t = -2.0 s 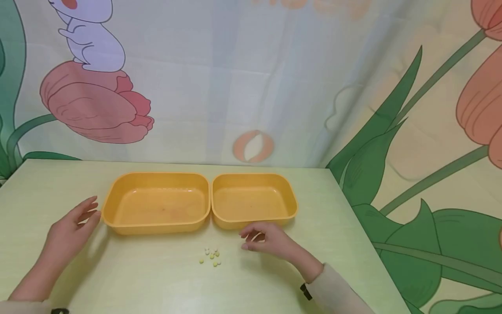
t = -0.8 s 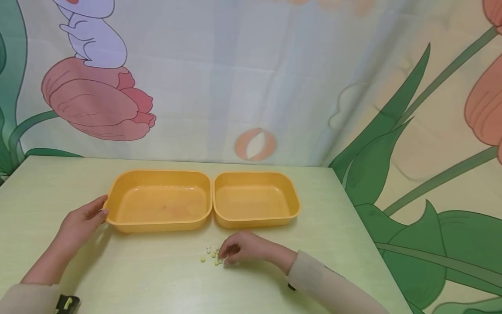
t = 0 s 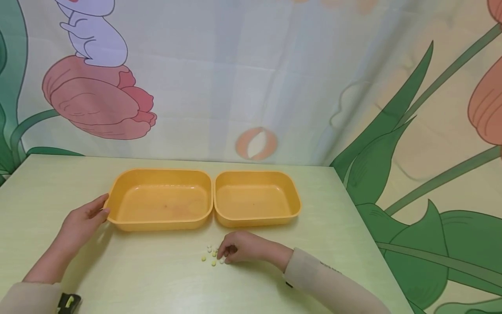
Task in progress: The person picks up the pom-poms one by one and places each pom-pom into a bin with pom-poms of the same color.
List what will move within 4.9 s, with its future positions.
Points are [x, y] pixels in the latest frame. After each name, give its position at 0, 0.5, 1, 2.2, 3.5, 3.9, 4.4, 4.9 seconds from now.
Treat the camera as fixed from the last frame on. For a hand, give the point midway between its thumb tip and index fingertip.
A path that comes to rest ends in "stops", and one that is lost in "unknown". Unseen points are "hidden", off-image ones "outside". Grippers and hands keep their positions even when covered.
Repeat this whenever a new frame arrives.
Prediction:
white pom-pom: [221, 261] [221, 262] [222, 260] [241, 221] [236, 179] [228, 191] [229, 197] [229, 199]
right hand: [225, 253] [224, 254] [225, 253] [244, 217] [239, 179] [232, 188] [233, 194] [231, 198]

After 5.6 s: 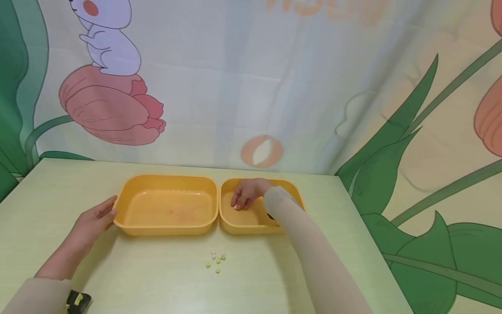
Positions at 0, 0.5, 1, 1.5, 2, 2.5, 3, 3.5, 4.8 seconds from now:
yellow pom-pom: [217, 270] [217, 270] [217, 270] [217, 270] [217, 270] [217, 270] [217, 270] [218, 270] [216, 255]
right hand: [237, 203] [238, 202] [242, 193] [245, 194] [244, 214] [232, 240] [226, 255] [223, 263] [222, 248]

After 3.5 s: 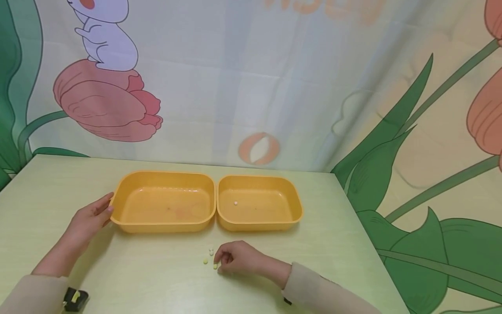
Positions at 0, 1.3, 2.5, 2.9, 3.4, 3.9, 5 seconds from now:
yellow pom-pom: [216, 266] [214, 251] [182, 189] [171, 176] [160, 179] [152, 183] [158, 208]
right hand: [220, 260] [219, 245] [190, 188] [180, 176] [169, 179] [160, 183] [167, 204]

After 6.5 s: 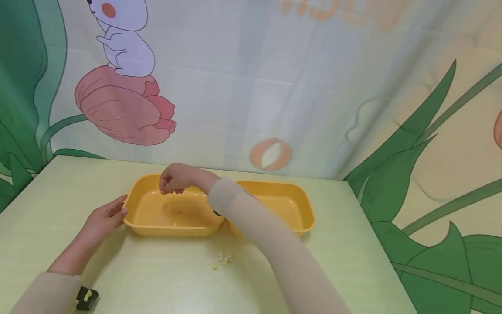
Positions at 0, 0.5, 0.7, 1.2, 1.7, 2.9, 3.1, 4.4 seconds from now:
right hand: [171, 190] [177, 192] [184, 195] [205, 214] [223, 235] [235, 253] [234, 253] [240, 246]

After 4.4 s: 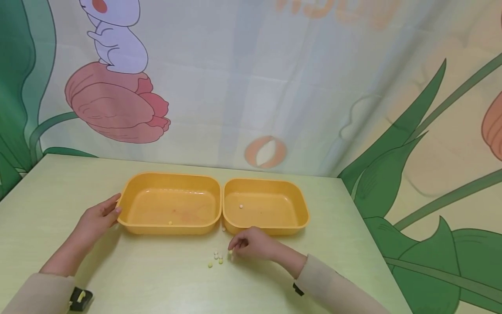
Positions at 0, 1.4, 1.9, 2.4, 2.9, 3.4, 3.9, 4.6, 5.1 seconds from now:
yellow pom-pom: [231, 252] [213, 181] [190, 177] [170, 180] [163, 187] [156, 197] [162, 206] [164, 208] [161, 215]
right hand: [235, 244] [216, 181] [196, 178] [180, 180] [172, 186] [165, 195] [170, 202] [172, 205] [173, 205]

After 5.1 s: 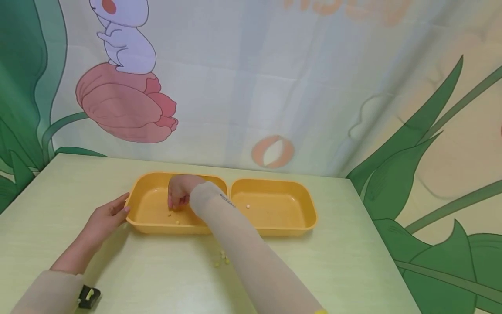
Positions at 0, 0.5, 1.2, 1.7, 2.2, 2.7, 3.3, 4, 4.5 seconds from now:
white pom-pom: [230, 229] [230, 229] [230, 229] [230, 229] [230, 229] [230, 233] [230, 238] [224, 244] [225, 246]
right hand: [180, 204] [177, 193] [199, 189] [225, 216] [235, 235] [235, 229] [235, 235] [228, 238] [229, 240]

